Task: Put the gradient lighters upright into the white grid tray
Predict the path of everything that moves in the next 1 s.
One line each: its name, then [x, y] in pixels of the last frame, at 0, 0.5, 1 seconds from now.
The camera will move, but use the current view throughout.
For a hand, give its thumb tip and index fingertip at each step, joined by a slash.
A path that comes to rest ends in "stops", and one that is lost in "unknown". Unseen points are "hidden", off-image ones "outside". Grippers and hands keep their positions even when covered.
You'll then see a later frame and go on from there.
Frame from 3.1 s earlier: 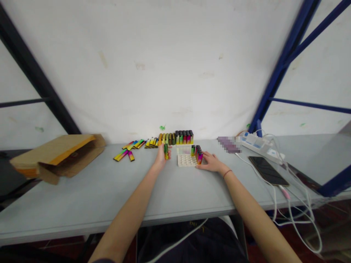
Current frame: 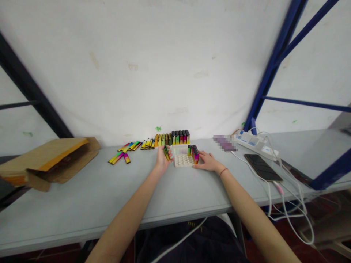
left hand: [164, 143]/[168, 148] [168, 146]/[168, 149] [173, 145]/[171, 144]

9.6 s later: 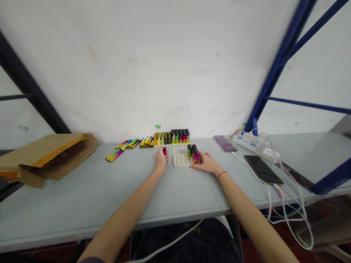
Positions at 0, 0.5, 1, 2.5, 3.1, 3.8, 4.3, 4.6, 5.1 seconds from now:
purple-yellow gradient lighter: [167, 151] [167, 149] [189, 154] stops
green-yellow gradient lighter: [134, 143] [134, 143] [134, 143] hidden [128, 155] [151, 152] stops
magenta-yellow gradient lighter: [116, 156] [116, 156] [116, 156] hidden [117, 157] [128, 164] [136, 169] [132, 158] [134, 155]
teal-yellow gradient lighter: [111, 155] [111, 155] [111, 155] hidden [100, 177] hidden hidden hidden hidden

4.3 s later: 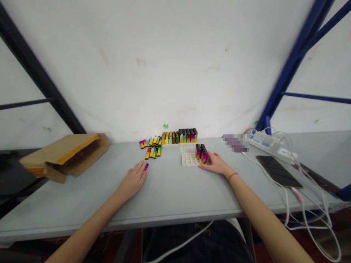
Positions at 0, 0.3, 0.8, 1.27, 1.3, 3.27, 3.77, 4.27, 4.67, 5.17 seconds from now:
green-yellow gradient lighter: [159, 151] [159, 151] [159, 151] [161, 151] [162, 151] [172, 151] [171, 151] [170, 150] [192, 147] [200, 155]
magenta-yellow gradient lighter: [146, 167] [142, 157] [144, 154] [146, 152] stops
left hand: [145, 172]/[147, 164] [145, 161]/[144, 155] [157, 155]/[158, 149] [166, 157]/[165, 157] [166, 157]/[165, 157] [170, 144]/[173, 153] [167, 146]/[172, 152] [167, 145]/[172, 151] [193, 148]/[195, 146] [201, 156]/[203, 151]

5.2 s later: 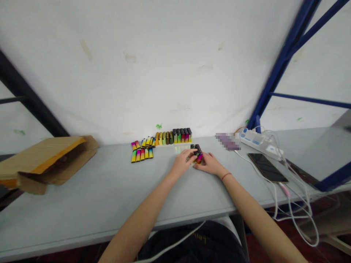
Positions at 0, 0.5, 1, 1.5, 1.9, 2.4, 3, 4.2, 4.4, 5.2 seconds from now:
blue-yellow gradient lighter: [151, 153] [151, 153] [152, 150] [167, 149] [170, 151] [170, 153] [168, 153] [186, 152] [192, 157] [194, 158]
left hand: [196, 156]/[198, 151] [194, 157]/[196, 153] [156, 153]/[155, 154] [170, 151]/[169, 152] [173, 147]/[172, 147] [169, 143]/[172, 149] [166, 147]/[169, 155] [190, 154]/[189, 150] [195, 158]/[195, 154] [197, 159]/[196, 155]

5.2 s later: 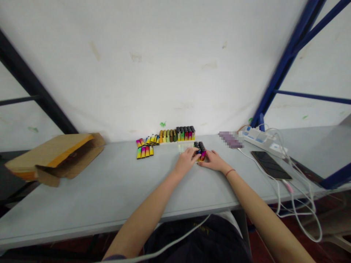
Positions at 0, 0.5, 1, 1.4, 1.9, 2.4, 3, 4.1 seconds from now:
silver-yellow gradient lighter: [151, 150] [151, 150] [151, 148] [167, 151] [168, 149] [168, 151] [167, 148] [185, 146]
left hand: [200, 156]/[200, 152] [198, 155]/[201, 152] [152, 149]/[151, 149] [164, 155]/[166, 150] [171, 143]/[170, 144] [163, 139]/[169, 146] [165, 144]/[169, 149] [184, 144]/[185, 142]

